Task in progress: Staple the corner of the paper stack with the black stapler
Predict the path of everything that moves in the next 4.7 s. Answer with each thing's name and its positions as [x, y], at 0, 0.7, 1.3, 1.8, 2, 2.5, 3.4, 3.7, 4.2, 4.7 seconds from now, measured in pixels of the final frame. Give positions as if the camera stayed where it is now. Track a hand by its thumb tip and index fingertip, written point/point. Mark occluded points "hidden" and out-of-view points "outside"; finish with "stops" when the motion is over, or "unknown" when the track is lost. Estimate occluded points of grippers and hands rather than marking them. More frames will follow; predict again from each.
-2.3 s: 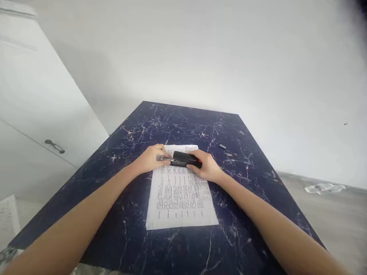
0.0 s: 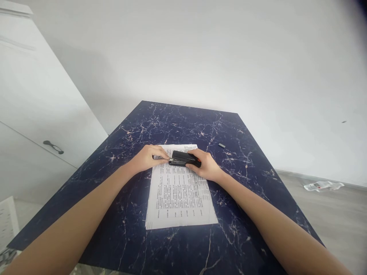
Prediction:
black stapler: [185, 159] [188, 164] [201, 152] [214, 165] [213, 169] [209, 175] [208, 175] [203, 178] [204, 178] [199, 177]
stack of printed paper: [180, 186] [180, 186] [178, 185] [167, 172] [166, 169] [161, 170] [157, 165] [157, 163] [163, 167] [164, 169]
left hand: [168, 162]/[171, 161] [173, 172]/[180, 154] [167, 155]/[166, 147] [155, 140]/[153, 138] [154, 139]/[151, 136] [152, 137]/[149, 134] [154, 139]/[155, 131] [154, 137]/[155, 129] [160, 143]/[161, 136] [163, 145]/[165, 138]
right hand: [189, 164]/[187, 156] [189, 168]/[188, 159] [203, 156]/[204, 149] [215, 170]/[215, 163] [214, 174]/[211, 166] [210, 180]/[207, 172] [209, 179]/[206, 171] [203, 183]/[199, 175] [203, 184]/[199, 175] [204, 167]/[195, 170]

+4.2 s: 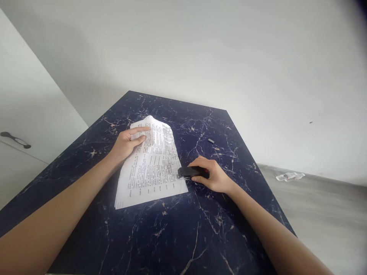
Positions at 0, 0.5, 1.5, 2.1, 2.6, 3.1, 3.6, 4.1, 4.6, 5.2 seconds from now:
black stapler: [193, 173] [188, 172] [185, 173] [184, 173] [184, 175] [192, 172] [158, 150] [175, 164] [223, 183] [211, 178]
stack of printed paper: [151, 163] [151, 164] [154, 164] [154, 163] [152, 164] [154, 166] [154, 170] [177, 183] [223, 197] [209, 189]
left hand: [148, 137]/[150, 130] [151, 139]/[154, 132] [154, 140]/[156, 132] [153, 139]/[156, 132] [152, 140]/[155, 132] [145, 143]/[147, 134] [142, 138]/[143, 131] [134, 132]/[137, 131] [134, 132]/[137, 132] [129, 127]/[135, 131]
right hand: [192, 179]/[188, 170] [193, 162]/[185, 165] [187, 166]/[180, 167] [186, 166]/[182, 169] [180, 169]/[183, 166] [194, 176]/[191, 171] [160, 155]/[164, 154] [181, 170]/[182, 168] [233, 168]/[225, 163] [187, 148]/[191, 135]

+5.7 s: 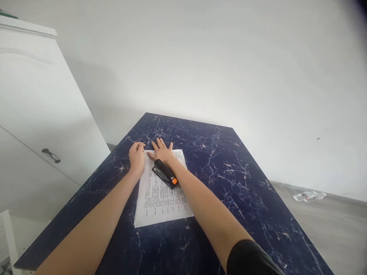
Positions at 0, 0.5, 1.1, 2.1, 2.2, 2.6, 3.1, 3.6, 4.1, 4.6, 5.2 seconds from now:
black stapler: [165, 173] [173, 180] [185, 180] [186, 170] [186, 169] [188, 169] [188, 168] [190, 173] stops
stack of printed paper: [163, 188] [173, 194] [184, 200] stops
left hand: [142, 146]/[145, 147] [143, 146]/[146, 147] [175, 171]/[176, 175] [176, 175]/[175, 170] [176, 175]/[176, 170] [178, 171]/[179, 161] [177, 158]/[178, 156] [178, 155]/[177, 146] [189, 182]/[191, 179] [165, 153]/[167, 152] [160, 152]/[163, 143]
right hand: [148, 151]/[152, 142] [174, 170]/[168, 162] [193, 191]/[191, 184] [200, 168]/[192, 165] [200, 168]/[191, 165] [195, 174]/[192, 167] [200, 179]/[192, 172] [197, 177]/[198, 166] [198, 184]/[194, 180] [218, 156]/[219, 158] [222, 158]/[222, 158]

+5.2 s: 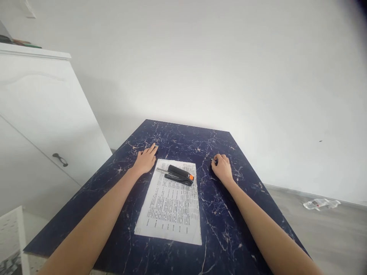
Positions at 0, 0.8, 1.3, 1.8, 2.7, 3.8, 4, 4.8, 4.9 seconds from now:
left hand: [155, 155]/[159, 147] [150, 153]/[152, 154] [160, 159]/[163, 162] [165, 173]/[169, 171] [165, 172]/[169, 171] [161, 167]/[165, 170] [158, 159]/[160, 161] [165, 172]/[166, 172] [165, 172]/[167, 172]
right hand: [215, 161]/[214, 161] [215, 163]/[214, 162] [186, 173]/[186, 168] [183, 179]/[180, 173] stops

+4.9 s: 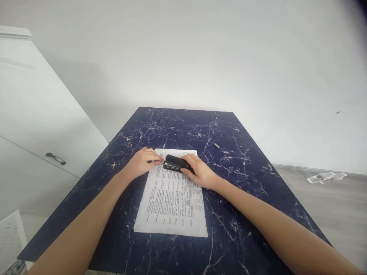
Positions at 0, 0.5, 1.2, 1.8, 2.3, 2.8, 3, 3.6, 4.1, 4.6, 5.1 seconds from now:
black stapler: [178, 164] [179, 164] [178, 164] [179, 164] [180, 175] [183, 167] [184, 163] [216, 159] [212, 172] [206, 177] [204, 178]
stack of printed paper: [173, 192] [173, 192] [173, 192] [173, 192] [173, 192] [173, 192] [173, 192] [167, 179] [169, 174] [168, 170] [170, 170]
left hand: [162, 163]/[164, 162] [163, 163]/[165, 163] [162, 164]/[165, 163] [157, 164]/[163, 162] [171, 178]/[175, 167] [172, 170]/[172, 169] [162, 153]/[164, 151] [156, 149]/[155, 148] [154, 146]/[153, 144] [156, 145]/[154, 138] [157, 146]/[155, 139]
right hand: [183, 169]/[179, 162] [183, 169]/[179, 162] [183, 169]/[179, 162] [185, 167]/[181, 162] [184, 177]/[181, 170] [188, 167]/[186, 162] [190, 163]/[188, 158] [220, 161]/[218, 153] [211, 173]/[206, 165] [204, 169]/[199, 171] [204, 171]/[195, 167]

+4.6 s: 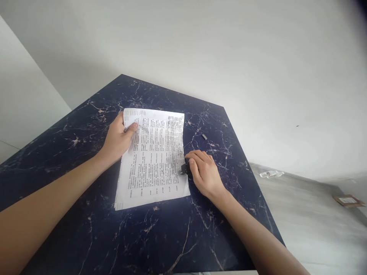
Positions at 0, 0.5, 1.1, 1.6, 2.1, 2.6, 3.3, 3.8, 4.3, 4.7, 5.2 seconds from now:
black stapler: [192, 167] [190, 168] [189, 169] [187, 171] [194, 170] [160, 147] [216, 176] [206, 172] [134, 148] [137, 153] [164, 161]
stack of printed paper: [153, 157] [155, 157] [155, 156] [154, 156] [152, 163] [158, 182] [211, 202] [201, 196] [122, 179] [126, 184] [154, 191]
left hand: [138, 123]/[137, 115] [139, 125]/[138, 116] [139, 125]/[138, 116] [139, 125]/[138, 116] [139, 128]/[141, 121] [149, 135]/[145, 133] [137, 122]/[136, 123] [118, 112]/[122, 119] [83, 111]/[91, 114] [90, 105]/[99, 113] [145, 159]/[149, 151]
right hand: [192, 159]/[185, 160] [191, 161]/[181, 156] [188, 162]/[181, 156] [183, 165]/[180, 155] [193, 177]/[195, 170] [164, 155]/[163, 152] [225, 158]/[220, 151] [186, 144]/[193, 131] [112, 124]/[125, 111] [127, 143]/[117, 135] [159, 165]/[168, 159]

